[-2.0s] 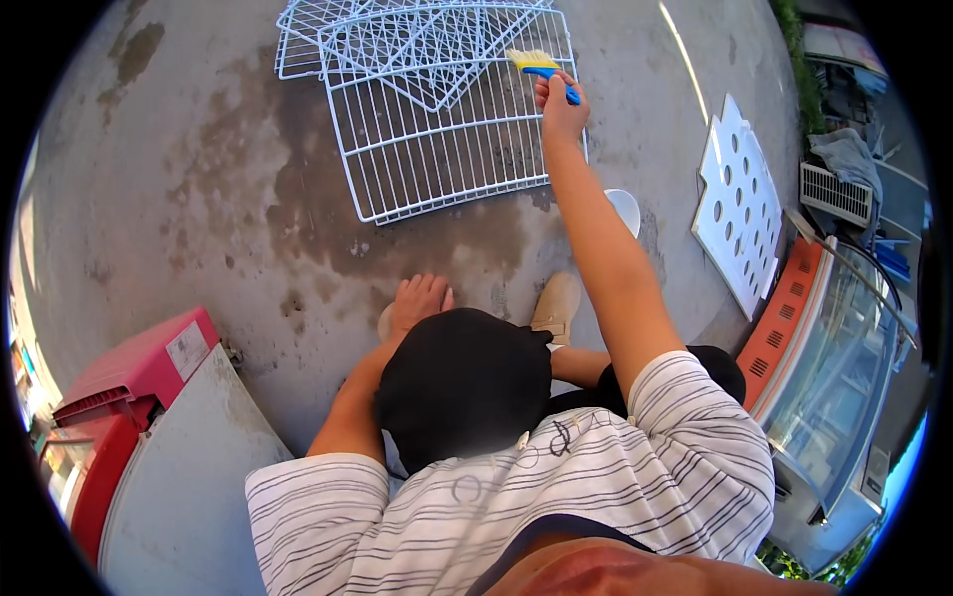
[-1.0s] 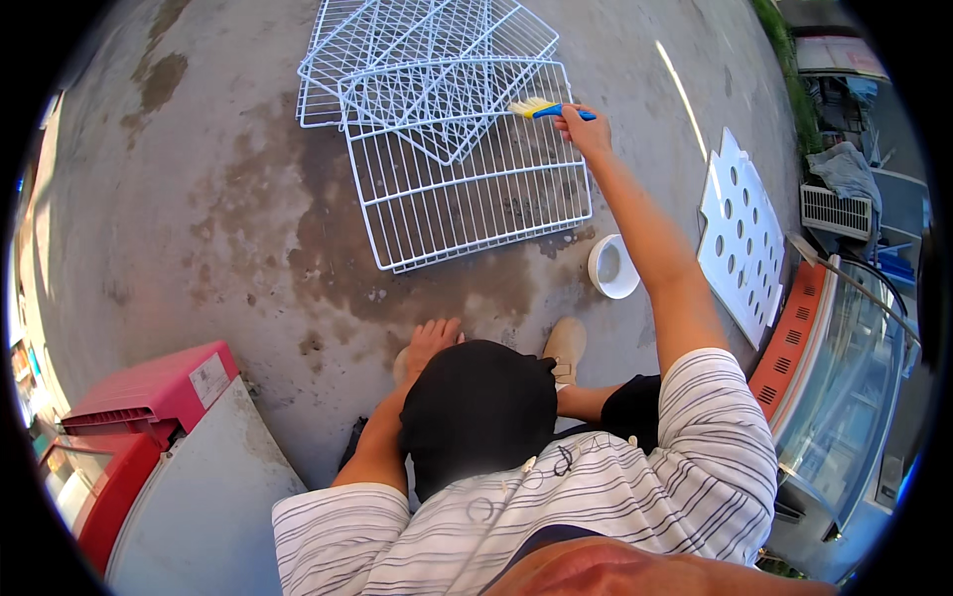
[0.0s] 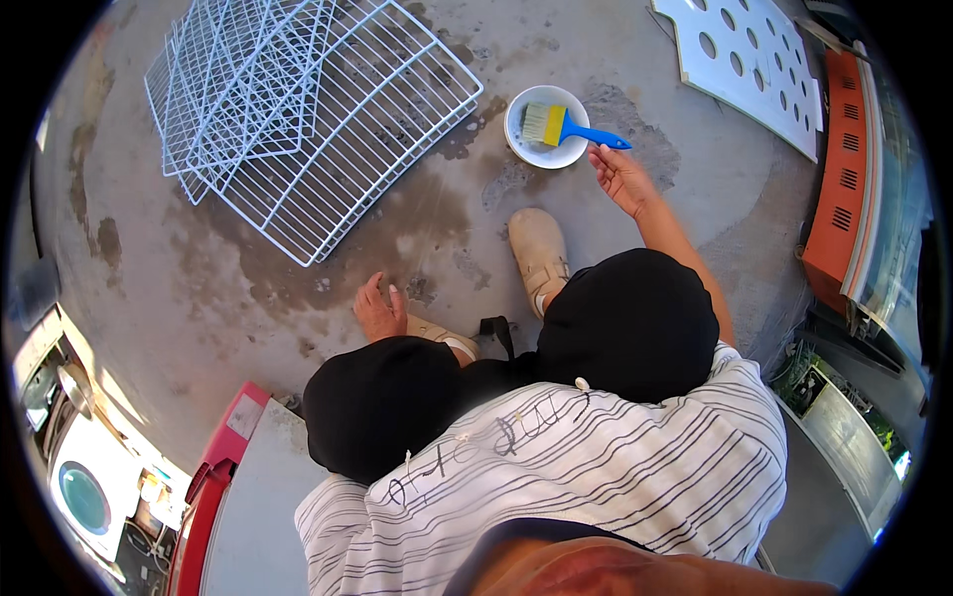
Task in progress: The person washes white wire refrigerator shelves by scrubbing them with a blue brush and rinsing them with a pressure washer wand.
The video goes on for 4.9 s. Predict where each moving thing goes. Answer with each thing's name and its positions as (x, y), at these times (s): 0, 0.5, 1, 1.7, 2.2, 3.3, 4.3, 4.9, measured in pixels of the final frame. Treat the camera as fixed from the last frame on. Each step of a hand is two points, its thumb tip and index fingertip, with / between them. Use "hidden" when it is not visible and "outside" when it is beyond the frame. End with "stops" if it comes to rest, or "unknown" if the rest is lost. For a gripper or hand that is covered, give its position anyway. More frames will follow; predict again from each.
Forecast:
blue-handled brush with yellow bristles: (567, 130) (560, 128) (692, 163) hidden hidden hidden (715, 198) (715, 198)
small white bowl: (546, 127) (547, 124) (692, 144) (714, 178) stops
black pressure washer gun with red trigger: hidden hidden hidden hidden (398, 435) (379, 417) (426, 54) (507, 87)
left hand: (392, 288)/(380, 273) (329, 308)/(315, 297) (332, 305)/(318, 297) (344, 359)/(327, 358) (469, 494)/(470, 501) (397, 432)/(392, 428) (406, 99)/(400, 88) (316, 120)/(320, 119)
right hand: (604, 149)/(597, 143) (561, 152)/(557, 139) (677, 169)/(670, 166) (601, 126)/(593, 127) (375, 221)/(349, 199) (390, 259)/(375, 252) (433, 123)/(434, 101) (522, 175)/(523, 146)

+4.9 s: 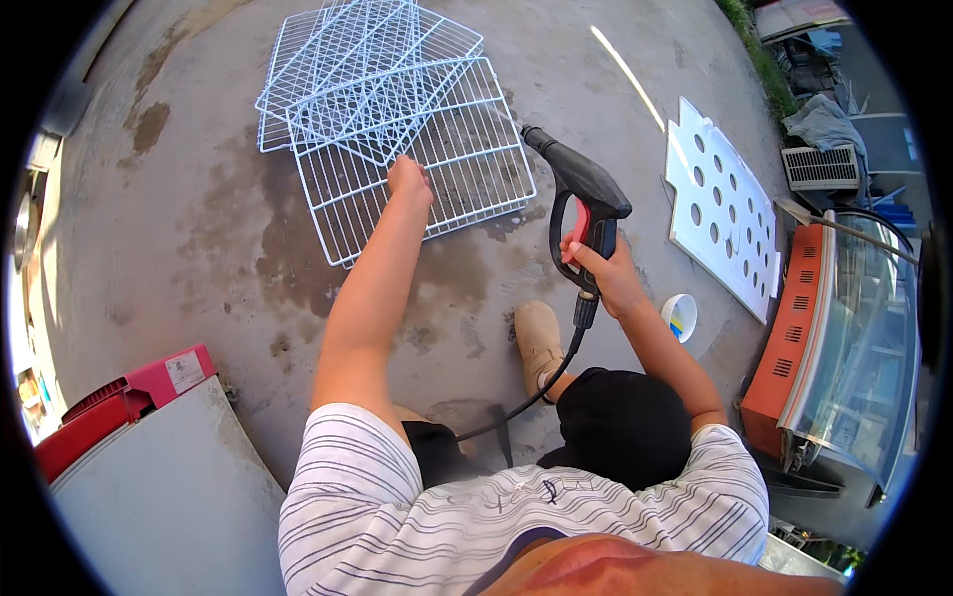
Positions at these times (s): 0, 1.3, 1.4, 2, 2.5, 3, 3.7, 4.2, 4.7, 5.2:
black pressure washer gun with red trigger: (587, 185) (544, 217) (549, 216) (520, 230) (558, 181) (530, 223) (518, 248) (533, 207) (501, 244) (514, 247)
left hand: (403, 156)/(407, 157) (489, 126)/(495, 144) (489, 125)/(498, 141) (489, 148)/(483, 156) (434, 133)/(462, 156) (368, 152)/(390, 142) (339, 138)/(359, 123) (383, 146)/(362, 122) (325, 144)/(332, 142) (346, 153)/(354, 155)
right hand: (574, 246)/(575, 231) (553, 287)/(551, 256) (554, 287)/(552, 257) (550, 293)/(548, 228) (557, 244)/(577, 185) (554, 288)/(557, 215) (545, 306)/(534, 231) (554, 278)/(559, 201) (534, 309)/(521, 232) (543, 312)/(533, 237)

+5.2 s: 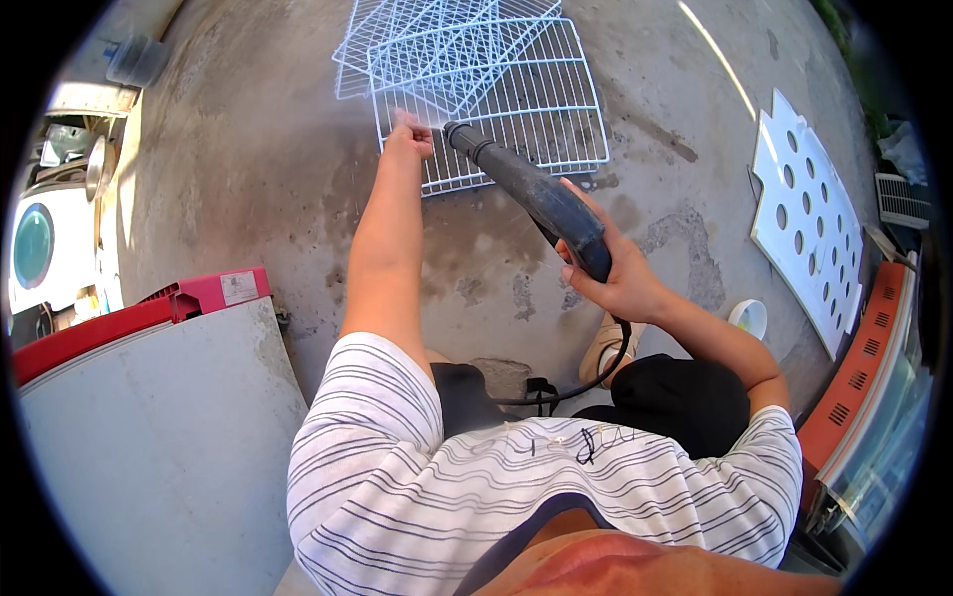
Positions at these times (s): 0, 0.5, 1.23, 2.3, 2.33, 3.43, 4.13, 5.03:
black pressure washer gun with red trigger: (542, 197) (530, 210) (513, 213) (519, 232) (514, 245) (457, 282) (522, 247) (581, 263)
left hand: (406, 106)/(414, 108) (375, 124)/(396, 112) (380, 122)/(405, 116) (328, 191)/(334, 190) (328, 195)/(334, 196) (375, 208)/(396, 206) (387, 191)/(384, 190) (399, 191)/(394, 190)
right hand: (572, 274)/(566, 188) (568, 280)/(553, 197) (547, 276)/(535, 195) (549, 289)/(537, 213) (549, 290)/(534, 215) (501, 328)/(474, 253) (543, 311)/(542, 242) (598, 325)/(611, 258)

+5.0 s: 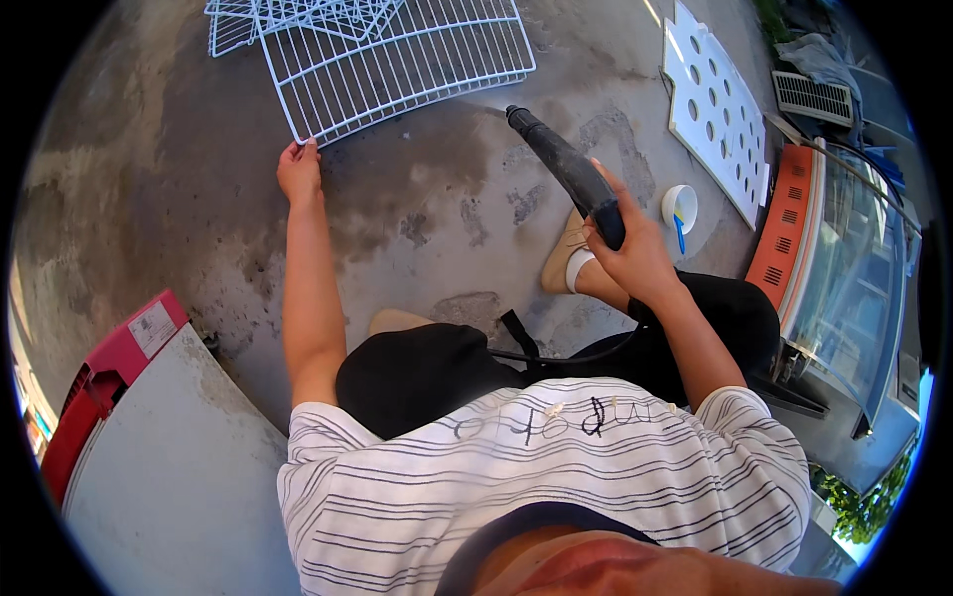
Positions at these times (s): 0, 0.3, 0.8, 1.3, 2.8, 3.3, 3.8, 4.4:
black pressure washer gun with red trigger: (572, 171) (569, 163) (452, 180) (420, 191) (397, 200) (363, 229) (345, 226) (313, 143)
left hand: (312, 139)/(305, 140) (311, 139)/(305, 140) (273, 161)/(269, 158) (270, 161)/(272, 154) (274, 153)/(281, 147) (282, 152)/(286, 150) (277, 154)/(281, 149) (300, 137)/(303, 131)
right hand: (598, 230)/(605, 163) (592, 231)/(595, 163) (504, 234)/(472, 160) (485, 241)/(444, 170) (456, 246)/(410, 176) (439, 255)/(365, 205) (438, 245)/(352, 203) (389, 169)/(310, 116)

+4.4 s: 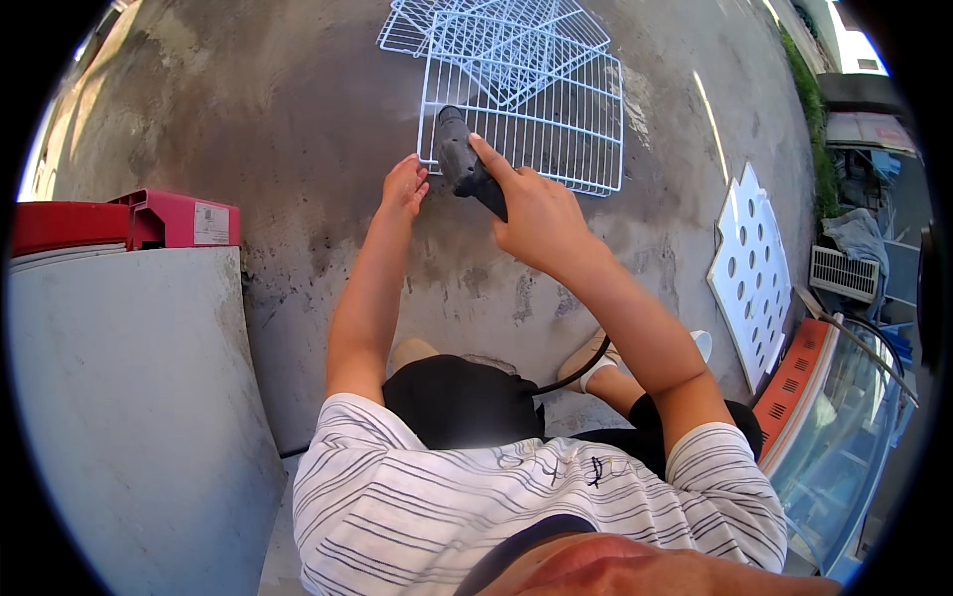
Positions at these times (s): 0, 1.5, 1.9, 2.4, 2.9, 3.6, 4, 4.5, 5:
black pressure washer gun with red trigger: (462, 158) (725, 155) (712, 208) (699, 198) (679, 143) (590, 82) (521, 99) (540, 186) (596, 188)
left hand: (408, 156)/(411, 154) (431, 143)/(414, 118) (398, 156)/(381, 153) (402, 149)/(390, 144) (398, 166)/(386, 157) (398, 160)/(397, 157) (396, 164)/(399, 162) (392, 160)/(393, 162) (404, 147)/(399, 146)
right hand: (505, 209)/(473, 136) (715, 158)/(704, 162) (705, 229)/(696, 229) (699, 225)/(691, 220) (680, 172)/(670, 164) (595, 112)/(593, 99) (539, 145)/(528, 113) (562, 215)/(548, 173) (621, 224)/(617, 166)

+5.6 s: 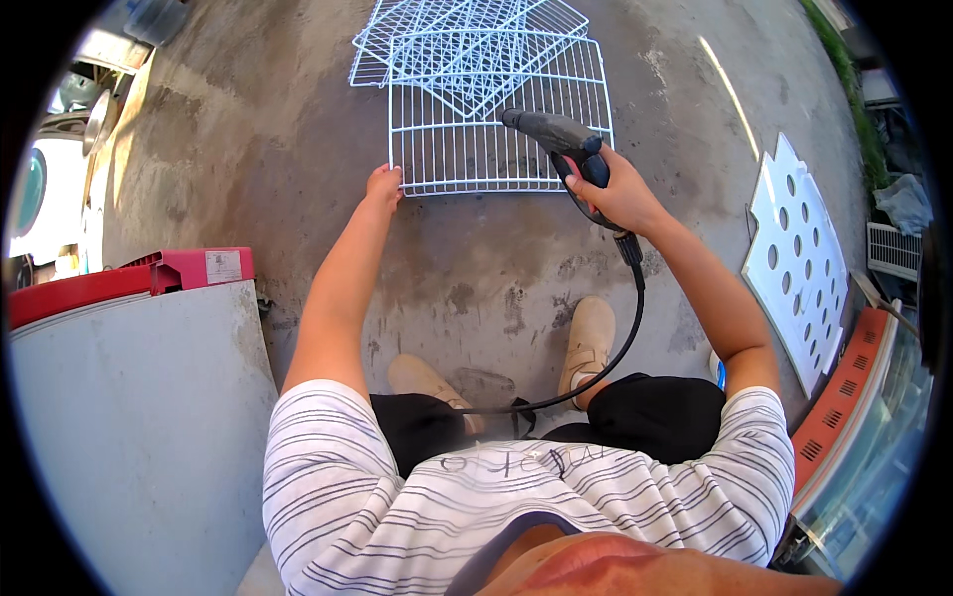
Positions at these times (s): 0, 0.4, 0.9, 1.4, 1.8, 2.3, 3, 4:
black pressure washer gun with red trigger: (561, 140) (572, 124) (544, 157) (520, 155) (490, 135) (435, 110) (362, 76) (378, 87)
right hand: (572, 174)/(580, 163) (576, 167)/(587, 158) (579, 199)/(558, 138) (570, 193)/(532, 135) (543, 173)/(496, 116) (493, 142)/(444, 91) (420, 97)/(369, 66) (422, 99)/(371, 66)

